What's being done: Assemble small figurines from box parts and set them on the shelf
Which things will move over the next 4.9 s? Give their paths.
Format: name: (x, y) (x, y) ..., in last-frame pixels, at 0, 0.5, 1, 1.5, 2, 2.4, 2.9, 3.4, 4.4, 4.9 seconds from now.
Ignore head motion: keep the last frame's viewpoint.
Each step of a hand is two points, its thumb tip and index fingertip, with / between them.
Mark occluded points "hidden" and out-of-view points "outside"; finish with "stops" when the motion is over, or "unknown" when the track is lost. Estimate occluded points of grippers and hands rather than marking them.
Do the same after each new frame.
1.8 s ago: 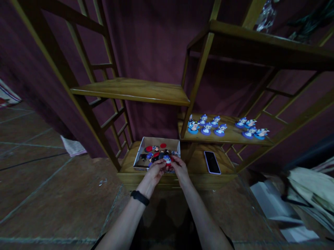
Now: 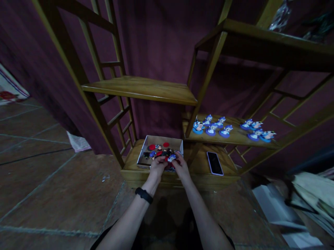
white and purple duck figurine: (172, 158) (174, 158) (182, 163) (192, 186) (204, 195) (206, 197) (202, 199) (198, 196) (195, 197) (199, 199)
round red base: (167, 160) (173, 164) (181, 171) (189, 192) (205, 209) (207, 211) (202, 212) (199, 209) (195, 213) (189, 213)
left hand: (170, 163)/(167, 158) (172, 164)/(170, 160) (180, 171)/(178, 164) (193, 199)/(188, 187) (205, 214)/(198, 197) (210, 222)/(200, 199) (210, 223)/(196, 200) (205, 220)/(194, 198) (202, 221)/(192, 205) (200, 224)/(191, 197)
right hand: (174, 160)/(174, 153) (175, 161)/(173, 160) (185, 169)/(183, 166) (194, 193)/(191, 186) (215, 211)/(207, 197) (219, 217)/(210, 199) (215, 219)/(205, 201) (209, 214)/(200, 197) (205, 215)/(199, 201) (202, 216)/(197, 198)

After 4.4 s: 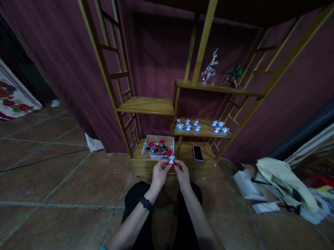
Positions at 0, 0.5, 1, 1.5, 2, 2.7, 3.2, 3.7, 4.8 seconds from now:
white and purple duck figurine: (172, 159) (172, 158) (173, 160) (171, 157) (171, 157) (172, 157) (174, 157) (177, 157) (179, 160)
round red base: (170, 164) (168, 163) (168, 163) (171, 162) (171, 162) (170, 161) (171, 161) (173, 161) (179, 165)
left hand: (173, 166)/(170, 162) (172, 167)/(169, 157) (172, 168)/(168, 155) (170, 164)/(168, 158) (170, 163)/(168, 159) (173, 163)/(168, 159) (176, 165)/(171, 158) (177, 165)/(172, 157) (180, 167)/(177, 162)
right hand: (175, 165)/(174, 161) (172, 163)/(172, 159) (171, 163)/(172, 160) (175, 162)/(173, 159) (176, 164)/(173, 160) (177, 164)/(175, 159) (177, 161)/(177, 155) (179, 161)/(178, 155) (182, 166)/(182, 160)

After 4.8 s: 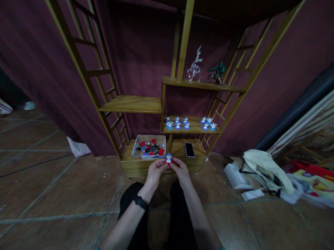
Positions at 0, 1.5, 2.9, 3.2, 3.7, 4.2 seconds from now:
white and purple duck figurine: (169, 158) (165, 159) (171, 156) (173, 156) (178, 155) (180, 153)
round red base: (169, 163) (164, 164) (169, 161) (170, 160) (172, 161) (174, 158)
left hand: (168, 165)/(166, 160) (165, 167)/(163, 160) (172, 162)/(168, 159) (174, 162)/(170, 159) (175, 163)/(175, 160) (177, 161)/(177, 158)
right hand: (171, 164)/(171, 158) (168, 165)/(167, 159) (177, 160)/(175, 155) (177, 158)/(175, 154) (176, 159)/(177, 153) (179, 157)/(179, 151)

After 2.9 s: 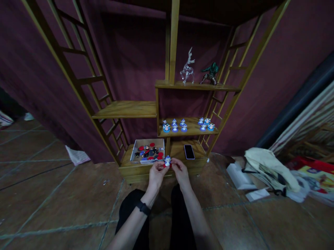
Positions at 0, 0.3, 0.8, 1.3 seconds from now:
white and purple duck figurine: (168, 160) (170, 160) (175, 159) (177, 157)
left hand: (169, 167)/(165, 164) (171, 166)/(167, 164) (172, 168)/(172, 165) (175, 166)/(175, 162)
right hand: (174, 164)/(172, 160) (174, 163)/(172, 158) (174, 164)/(175, 157) (176, 161)/(177, 155)

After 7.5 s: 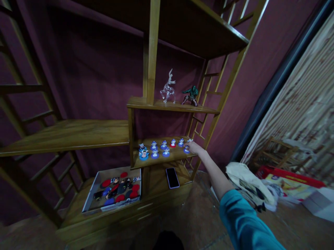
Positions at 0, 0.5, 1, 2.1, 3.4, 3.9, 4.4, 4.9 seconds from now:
round purple base: hidden hidden hidden (103, 196) (88, 190) (116, 187) (127, 187) (128, 187)
duck figurine with purple bow: hidden hidden hidden hidden hidden (122, 189) (127, 185) (127, 184)

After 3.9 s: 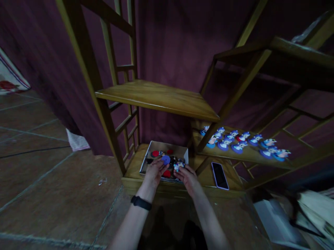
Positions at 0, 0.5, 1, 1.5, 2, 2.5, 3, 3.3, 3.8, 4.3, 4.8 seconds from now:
round purple base: (166, 160) (176, 164) (177, 165) (177, 165) (176, 166) (176, 170) (175, 168) (175, 171) (175, 173) (173, 168) (174, 168)
left hand: (165, 162)/(164, 159) (176, 166)/(176, 165) (178, 167)/(176, 166) (178, 167)/(177, 166) (176, 167)/(175, 168) (174, 170)/(174, 169) (177, 168)/(175, 168) (176, 170)/(175, 169) (176, 171)/(174, 170) (173, 166)/(173, 167) (174, 167)/(174, 165)
right hand: (181, 167)/(180, 164) (185, 167)/(185, 160) (183, 168)/(184, 160) (183, 168)/(183, 161) (182, 170)/(181, 162) (182, 172)/(179, 164) (182, 169)/(180, 163) (183, 170)/(180, 165) (182, 173)/(179, 167) (183, 168)/(181, 161) (181, 167)/(180, 166)

